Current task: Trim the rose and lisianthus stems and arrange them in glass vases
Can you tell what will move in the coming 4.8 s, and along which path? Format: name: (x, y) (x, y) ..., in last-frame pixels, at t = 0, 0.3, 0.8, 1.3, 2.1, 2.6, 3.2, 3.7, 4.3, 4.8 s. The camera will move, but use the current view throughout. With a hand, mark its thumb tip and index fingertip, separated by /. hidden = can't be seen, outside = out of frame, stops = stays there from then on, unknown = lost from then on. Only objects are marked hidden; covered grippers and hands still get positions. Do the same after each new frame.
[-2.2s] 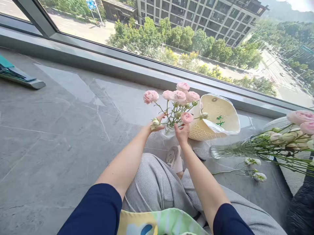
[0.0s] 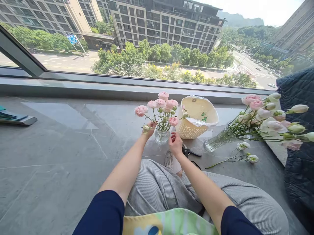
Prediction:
left hand: (157, 123)/(158, 123) (158, 123)/(159, 125) (155, 120)/(158, 120) (157, 121)/(156, 122) (157, 125)/(156, 124) (169, 151)/(168, 148) (176, 152)/(177, 147) (135, 129)/(135, 131) (142, 130)/(140, 129) (146, 133)/(142, 131)
right hand: (171, 138)/(171, 134) (177, 143)/(177, 138) (179, 147)/(178, 142) (178, 148)/(177, 144) (177, 148)/(176, 143) (194, 148)/(191, 145) (203, 152)/(201, 150) (165, 138)/(165, 137) (149, 128)/(145, 125) (149, 130)/(144, 125)

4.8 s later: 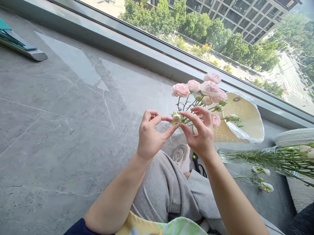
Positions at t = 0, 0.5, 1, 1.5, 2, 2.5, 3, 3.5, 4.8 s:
left hand: (177, 125)/(171, 120) (172, 121)/(171, 120) (168, 118)/(167, 118) (171, 120)/(172, 116) (176, 123)/(174, 116) (176, 122)/(175, 116) (176, 122)/(175, 116) (180, 122)/(176, 115) (175, 126)/(177, 122)
right hand: (184, 123)/(180, 114) (180, 118)/(176, 113) (182, 118)/(178, 112) (181, 119)/(178, 115) (180, 119)/(178, 116) (182, 119)/(179, 117) (181, 120)/(180, 118) (183, 118)/(183, 119) (244, 130)/(262, 122)

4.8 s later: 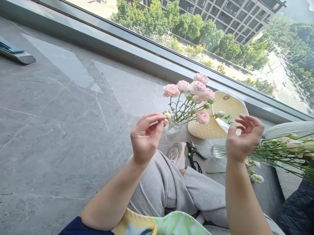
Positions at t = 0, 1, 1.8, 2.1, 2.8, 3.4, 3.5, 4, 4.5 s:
pink rose stem with pale bud: (168, 117) (178, 120) (167, 114) stops
left hand: (164, 124)/(167, 120) (209, 134)/(208, 129) (164, 116)/(163, 113) (164, 116)/(164, 114) (166, 116)/(166, 115) (166, 117)/(165, 116) (166, 118)/(164, 117) (165, 118)/(163, 116) (164, 117)/(166, 114)
right hand: (230, 125)/(244, 117) (216, 137)/(216, 130) (167, 119)/(170, 114) (167, 119)/(169, 115) (169, 119)/(170, 114) (169, 119)/(172, 116) (169, 120)/(173, 116) (170, 118)/(168, 113) (170, 117)/(171, 112)

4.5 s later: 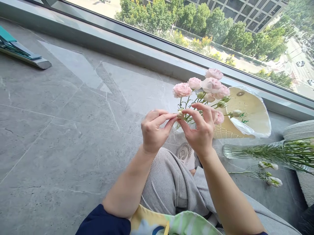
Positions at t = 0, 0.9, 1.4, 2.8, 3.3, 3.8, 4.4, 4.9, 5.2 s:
left hand: (176, 118)/(177, 115) (174, 118)/(175, 119) (173, 120)/(176, 119) (174, 120)/(173, 121) (159, 111)/(158, 110) (198, 142)/(201, 139) (265, 117)/(275, 110) (253, 130)/(253, 126) (288, 164)/(284, 159)
right hand: (181, 117)/(182, 112) (180, 117)/(182, 113) (182, 117)/(176, 111) (187, 113)/(183, 109) (180, 119)/(181, 111) (219, 145)/(217, 139) (283, 183)/(283, 176) (283, 179)/(279, 170) (312, 187)/(306, 185)

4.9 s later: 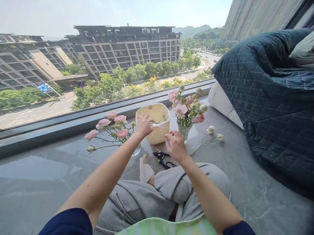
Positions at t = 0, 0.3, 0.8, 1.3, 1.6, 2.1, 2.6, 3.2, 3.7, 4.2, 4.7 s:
white lisianthus stems with buds: (186, 108) (186, 108) (186, 108) (186, 105) (185, 102) (183, 102) (180, 103) (176, 99) (172, 92) (175, 93) (175, 87)
pink lisianthus stem with green buds: (197, 118) (197, 118) (197, 119) (200, 115) (200, 112) (201, 112) (205, 109) (218, 107) (232, 106) (242, 95) (259, 99)
left hand: (151, 125)/(154, 122) (168, 130)/(170, 128) (188, 125)/(189, 123) (185, 124)/(188, 117) (184, 123)/(186, 122) (187, 122)/(187, 122) (182, 121)/(181, 121) (178, 119)/(178, 119) (175, 112)/(174, 113) (185, 114)/(185, 114) (182, 109)/(183, 111)
right hand: (166, 140)/(164, 137) (188, 132)/(188, 133) (190, 122)/(190, 122) (193, 119)/(191, 119) (193, 117)/(192, 117) (194, 118)/(191, 117) (196, 116)/(194, 116) (206, 115)/(204, 115) (214, 114)/(212, 114) (217, 107)/(215, 107) (229, 109)/(227, 110)

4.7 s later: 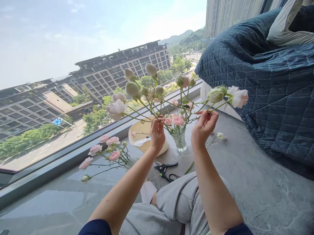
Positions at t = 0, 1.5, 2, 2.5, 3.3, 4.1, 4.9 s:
white lisianthus stems with buds: (145, 104) (153, 110) (159, 111) (162, 116) (146, 111) (110, 97) (68, 119)
pink lisianthus stem with green buds: (221, 101) (203, 106) (203, 118) (206, 118) (209, 119) (208, 116) hidden
left hand: (162, 122)/(165, 122) (172, 130)/(175, 131) (176, 132)/(178, 134) (176, 133)/(180, 133) (167, 126)/(170, 125) (145, 117)/(146, 117) (99, 128)/(103, 124)
right hand: (206, 112)/(204, 114) (189, 118)/(192, 113) (182, 113)/(190, 117) (184, 113)/(192, 121) (184, 114)/(193, 116) (183, 114)/(194, 121) unknown

